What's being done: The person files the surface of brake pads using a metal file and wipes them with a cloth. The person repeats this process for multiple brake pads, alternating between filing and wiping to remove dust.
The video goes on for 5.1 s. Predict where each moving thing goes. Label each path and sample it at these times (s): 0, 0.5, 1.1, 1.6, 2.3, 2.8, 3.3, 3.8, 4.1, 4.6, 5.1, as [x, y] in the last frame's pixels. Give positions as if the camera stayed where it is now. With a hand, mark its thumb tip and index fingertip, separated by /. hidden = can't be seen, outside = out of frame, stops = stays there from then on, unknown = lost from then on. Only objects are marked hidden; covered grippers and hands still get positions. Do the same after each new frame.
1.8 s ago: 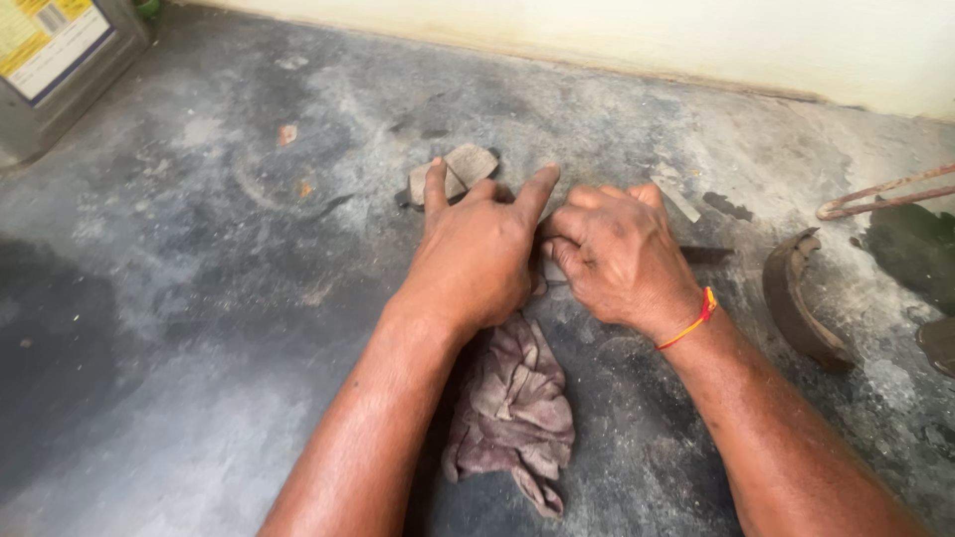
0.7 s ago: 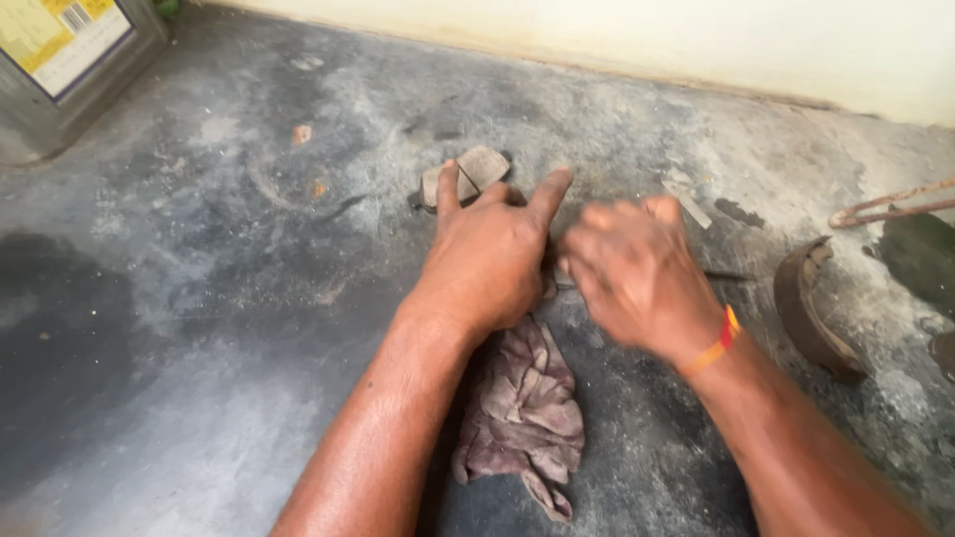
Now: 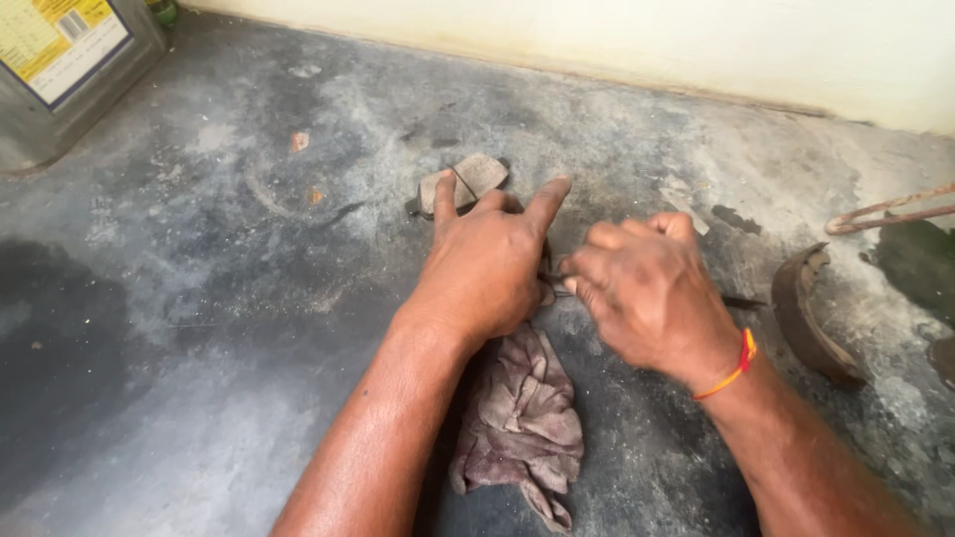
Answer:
long flat metal file: [642, 286] [619, 255] [611, 262] [620, 282] [626, 280] [629, 280] [631, 281] [732, 240] [723, 237] [712, 246] [636, 264]
left hand: [530, 272]/[561, 172] [523, 266]/[564, 174] [528, 274]/[553, 180] [530, 279]/[557, 171] [530, 264]/[565, 176] [526, 272]/[569, 174] [546, 289]/[561, 190] [503, 192]/[459, 102] [502, 213]/[487, 153] [513, 278]/[517, 196] [515, 313]/[523, 248]
right hand: [572, 289]/[579, 286] [565, 255]/[577, 261] [570, 259]/[566, 263] [559, 288]/[556, 286] [572, 265]/[570, 255] [566, 269]/[566, 271] [571, 287]/[576, 284] [666, 207]/[670, 201] [660, 212]/[660, 210] [648, 223]/[653, 214] [581, 286]/[594, 264]

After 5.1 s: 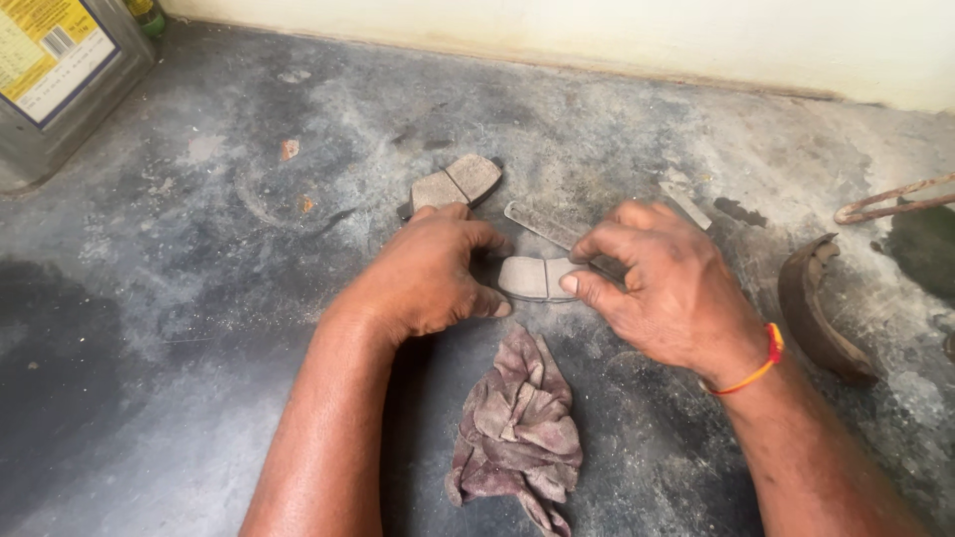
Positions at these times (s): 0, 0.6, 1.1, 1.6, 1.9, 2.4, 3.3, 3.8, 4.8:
grey brake pad: [543, 277] [539, 271] [538, 238] [552, 241] [542, 234] [526, 235] [511, 215] [517, 221] [445, 151]
long flat metal file: [619, 268] [666, 272] stops
crumpled mauve cloth: [516, 428] [516, 428] [533, 404] [657, 222] [644, 226] [623, 238] [528, 233] [535, 240] [521, 276]
left hand: [505, 318]/[511, 250] [504, 292]/[504, 252] [514, 243]/[512, 198] [552, 235]/[561, 202] [539, 225]/[547, 193] [529, 222]/[533, 191] [508, 199]/[519, 171] [512, 198]/[519, 175] [387, 130]/[390, 102]
right hand: [572, 288]/[586, 264] [561, 337]/[564, 326] [569, 364]/[563, 367] [707, 199]/[719, 182] [692, 212]/[699, 196] [648, 226]/[651, 215] [548, 248]/[532, 233] [550, 250]/[540, 227] [563, 259]/[541, 234]

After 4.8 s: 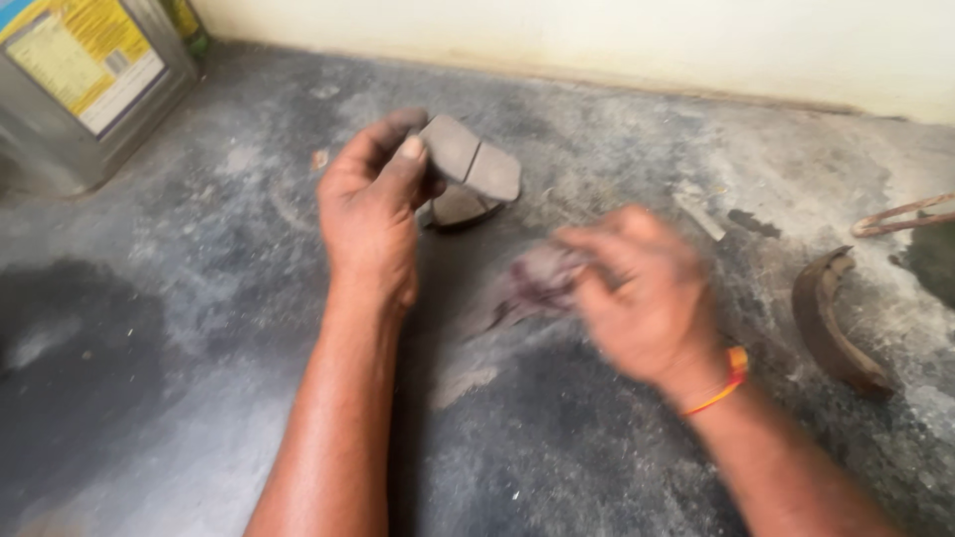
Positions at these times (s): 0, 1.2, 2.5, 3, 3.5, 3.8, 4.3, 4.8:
grey brake pad: [472, 161] [439, 126] hidden [588, 307] [597, 319] [596, 310] [585, 309] [588, 314]
crumpled mauve cloth: [540, 280] [565, 296] [571, 279] [625, 241] [598, 296] [633, 266] [625, 268] [605, 281]
left hand: [419, 142]/[422, 116] [361, 95]/[366, 69] [534, 240]/[547, 242] [567, 278]/[568, 242] [574, 337]/[596, 237] [572, 303]/[577, 263] [566, 284]/[570, 265] [564, 276]/[568, 261]
right hand: [580, 264]/[560, 240] [588, 297]/[600, 278] [569, 286]/[568, 272] [634, 236]/[632, 223] [584, 313]/[597, 290] [639, 267]/[633, 240] [618, 267]/[619, 251] [615, 292]/[601, 278]

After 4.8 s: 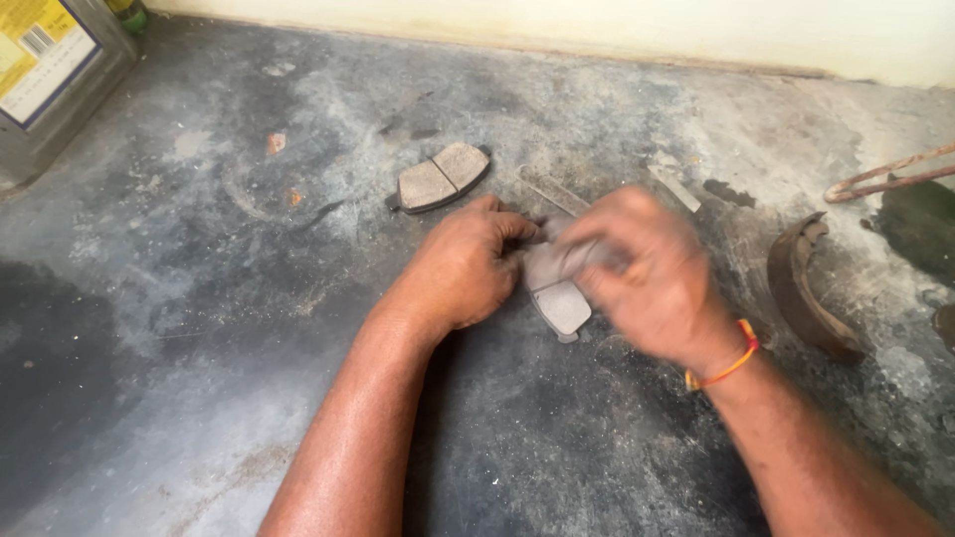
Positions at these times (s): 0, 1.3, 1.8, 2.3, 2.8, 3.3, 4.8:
grey brake pad: [555, 294] [561, 298] [555, 294] [559, 291] [543, 263] hidden [540, 254]
crumpled mauve cloth: [570, 258] [552, 273] [564, 250] [572, 244] [596, 227] [554, 233] [562, 243]
left hand: [529, 256]/[533, 240] [536, 260]/[544, 238] [531, 258]/[541, 242] [550, 283]/[508, 277] [552, 320]/[518, 244] [522, 268]/[515, 257] [540, 273]/[543, 244]
right hand: [580, 270]/[566, 256] [598, 279]/[566, 291] [583, 266]/[566, 269] [591, 248]/[587, 234] [625, 219]/[607, 193] [570, 251]/[545, 234] [565, 241]/[567, 206]

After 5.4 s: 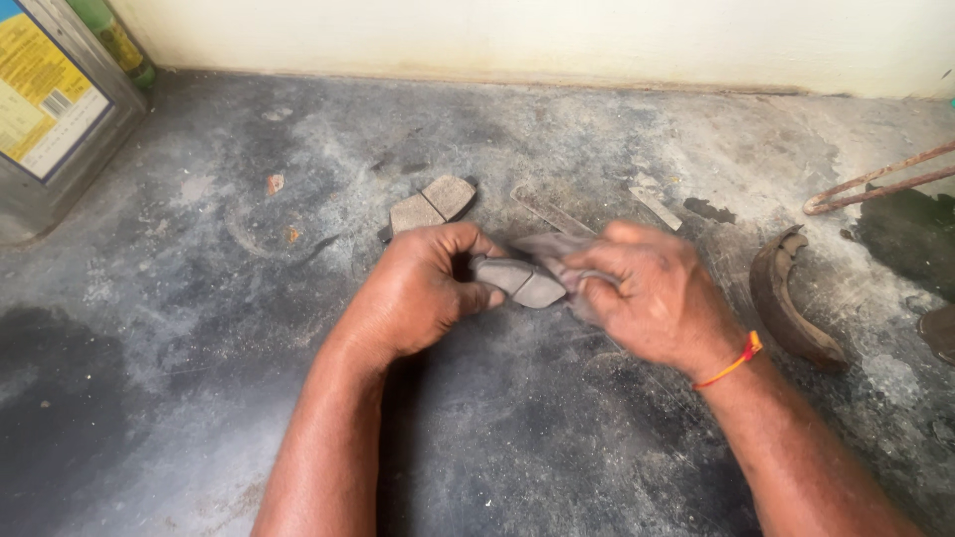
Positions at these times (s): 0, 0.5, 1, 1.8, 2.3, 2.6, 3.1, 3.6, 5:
grey brake pad: [521, 282] [520, 283] [500, 280] [522, 274] [513, 274] [487, 227] [507, 261] [510, 269] [509, 277]
long flat metal file: [619, 257] [619, 257] [619, 257] [619, 257] [619, 257] [619, 257] [664, 305] [672, 302] [632, 338]
crumpled mauve cloth: [570, 265] [537, 269] [516, 269] [549, 257] [574, 234] [593, 178] [585, 183] [585, 183] [604, 200]
left hand: [500, 299]/[500, 275] [502, 281]/[508, 272] [494, 243]/[499, 268] [482, 254]/[486, 274] [497, 268]/[483, 278] [466, 231]/[458, 244] [487, 254]/[479, 267] [492, 263]/[479, 277] [486, 281]/[487, 257]
right hand: [583, 276]/[573, 268] [564, 279]/[540, 272] [520, 285]/[503, 262] [568, 269]/[554, 269] [594, 210]/[578, 191] [612, 206]/[630, 168] [625, 273]/[651, 264] [636, 268]/[639, 240] [605, 229]/[586, 238]

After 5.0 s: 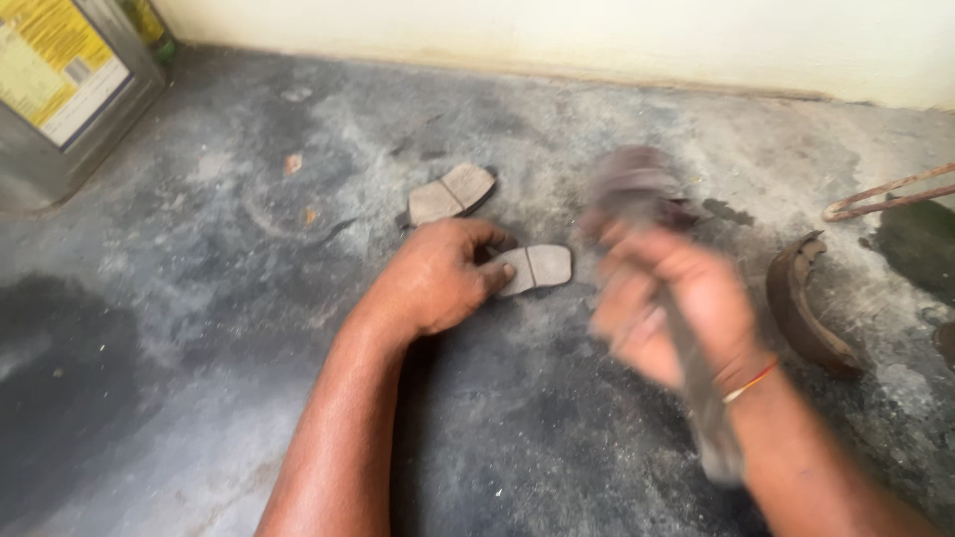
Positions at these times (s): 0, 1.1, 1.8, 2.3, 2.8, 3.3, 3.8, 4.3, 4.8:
grey brake pad: [531, 268] [533, 269] [538, 271] [545, 273] [529, 248] [528, 259] [525, 263] [528, 257] [532, 259]
long flat metal file: [679, 331] [659, 273] [769, 257] [756, 321] [744, 369] [737, 355] [744, 340] [752, 326] [752, 339]
crumpled mauve cloth: [634, 194] [564, 192] stops
left hand: [508, 272]/[509, 248] [511, 276]/[507, 248] [517, 279]/[519, 247] [528, 279]/[530, 248] [518, 253]/[516, 231] [515, 264]/[514, 238] [512, 275]/[505, 250] [509, 280]/[496, 256] [505, 291]/[499, 263]
right hand: [634, 224]/[614, 232] [666, 222]/[628, 237] [644, 218]/[619, 228] [587, 227]/[577, 235] [564, 263]/[568, 273] [566, 246]/[563, 252] [568, 249]/[568, 246] [581, 267]/[588, 245] [571, 275]/[574, 264]

